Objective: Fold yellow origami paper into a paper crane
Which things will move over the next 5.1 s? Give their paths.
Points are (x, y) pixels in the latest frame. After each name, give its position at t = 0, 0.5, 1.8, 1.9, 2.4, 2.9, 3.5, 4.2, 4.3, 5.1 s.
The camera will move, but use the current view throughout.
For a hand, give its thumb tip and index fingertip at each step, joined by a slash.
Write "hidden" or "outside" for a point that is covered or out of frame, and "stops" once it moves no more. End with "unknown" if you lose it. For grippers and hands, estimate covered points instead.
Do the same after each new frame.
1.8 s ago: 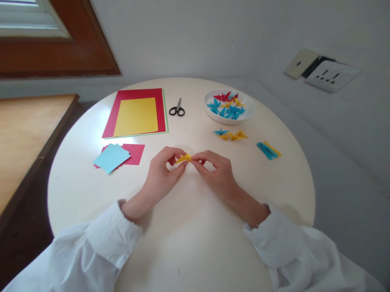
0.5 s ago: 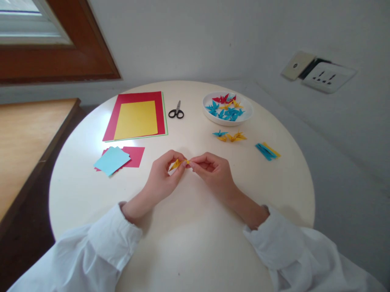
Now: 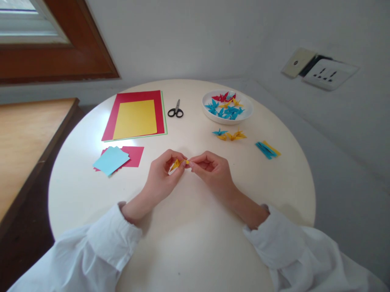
yellow origami paper: (180, 163) (180, 162) (180, 163) (180, 163) (184, 158) (187, 160) (187, 162) (187, 157) stops
left hand: (185, 163)/(184, 162) (185, 162)/(182, 161) (184, 164)/(183, 162) (185, 165)/(184, 161) (182, 166)/(186, 150) (182, 165)/(189, 155) (185, 166)/(191, 156) (187, 161)/(186, 157) (187, 160)/(186, 156) (187, 159)/(188, 163)
right hand: (188, 164)/(191, 164) (188, 162)/(193, 160) (188, 161)/(191, 160) (187, 163)/(190, 158) (191, 159)/(193, 154) (189, 161)/(193, 153) (189, 161)/(193, 154) (190, 160)/(195, 153) (191, 158)/(196, 150) (187, 160)/(190, 153)

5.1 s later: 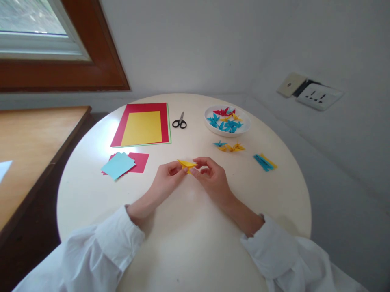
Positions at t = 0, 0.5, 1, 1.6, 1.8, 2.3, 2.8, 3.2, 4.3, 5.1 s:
yellow origami paper: (187, 165) (190, 168) (191, 167) (190, 165) (191, 165) (192, 166) (193, 163) (189, 156) (186, 165) (190, 172)
left hand: (190, 168)/(191, 171) (191, 169)/(193, 173) (190, 168)/(196, 170) (190, 166)/(196, 168) (189, 167)/(194, 167) (191, 169)/(195, 169) (190, 168)/(191, 167) (182, 161)/(184, 160) (181, 157)/(182, 160) (188, 168)/(188, 168)
right hand: (190, 168)/(192, 162) (197, 163)/(197, 165) (198, 164)/(197, 162) (196, 163)/(191, 160) (193, 165)/(193, 164) (196, 164)/(198, 169) (199, 161)/(198, 165) (195, 162)/(197, 158) (195, 169)/(192, 168) (193, 170)/(191, 165)

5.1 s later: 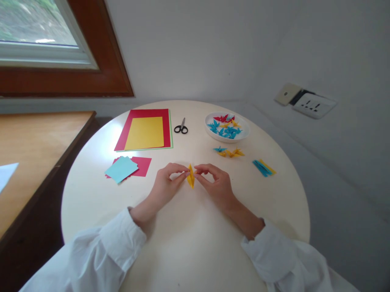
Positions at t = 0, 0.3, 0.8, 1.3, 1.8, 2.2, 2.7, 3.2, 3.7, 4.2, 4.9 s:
right hand: (194, 174)/(192, 170) (195, 174)/(193, 170) (193, 176)/(193, 168) (192, 177)/(192, 173) (193, 177)/(191, 176) (192, 176)/(194, 173) (194, 172)/(197, 170) (193, 174)/(196, 169) (193, 173)/(196, 170) (192, 174)/(197, 163) (192, 174)/(194, 165)

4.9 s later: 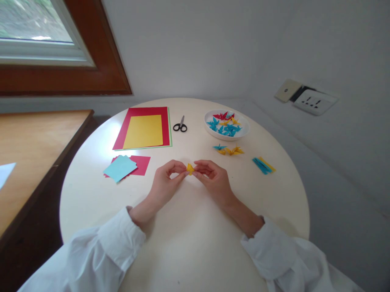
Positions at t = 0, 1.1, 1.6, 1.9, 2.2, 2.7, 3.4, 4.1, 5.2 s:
right hand: (192, 173)/(194, 164) (194, 171)/(192, 172) (189, 175)/(191, 171) (190, 174)/(192, 173) (189, 175)/(191, 173) (189, 175)/(191, 176) (190, 174)/(191, 176) (195, 169)/(197, 175) (192, 172)/(193, 180)

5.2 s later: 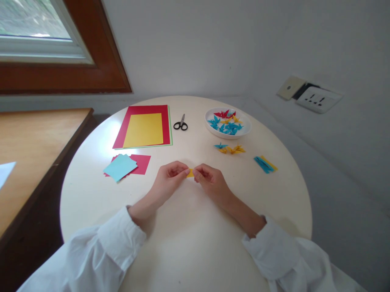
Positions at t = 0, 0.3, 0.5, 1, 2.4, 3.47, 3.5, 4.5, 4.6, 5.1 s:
left hand: (192, 170)/(189, 174) (191, 168)/(188, 172) (190, 168)/(187, 173) (191, 168)/(188, 173) (188, 168)/(188, 168) (191, 174)/(195, 167) (192, 175)/(195, 167) (192, 172)/(189, 175) (192, 172)/(188, 175) (190, 170)/(187, 165)
right hand: (193, 172)/(193, 179) (191, 174)/(193, 181) (191, 173)/(193, 181) (194, 170)/(194, 177) (193, 173)/(192, 168) (197, 172)/(196, 169) stops

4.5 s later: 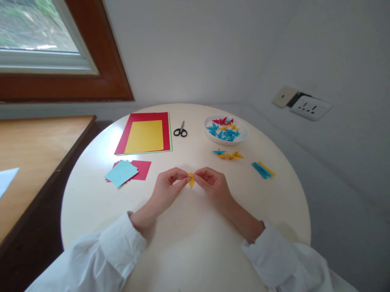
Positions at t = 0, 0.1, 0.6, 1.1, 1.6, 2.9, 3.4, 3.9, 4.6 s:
left hand: (191, 178)/(189, 181) (192, 178)/(188, 181) (190, 175)/(186, 171) (188, 177)/(191, 173) (190, 177)/(192, 172) (193, 177)/(189, 180) (193, 177)/(189, 180) (190, 174)/(188, 178) (193, 176)/(192, 181)
right hand: (193, 177)/(194, 177) (193, 176)/(195, 178) (193, 176)/(196, 176) (194, 176)/(192, 172) (193, 178)/(193, 170) (193, 177)/(193, 179) (190, 180)/(191, 182) (189, 181)/(189, 185) (191, 179)/(194, 183)

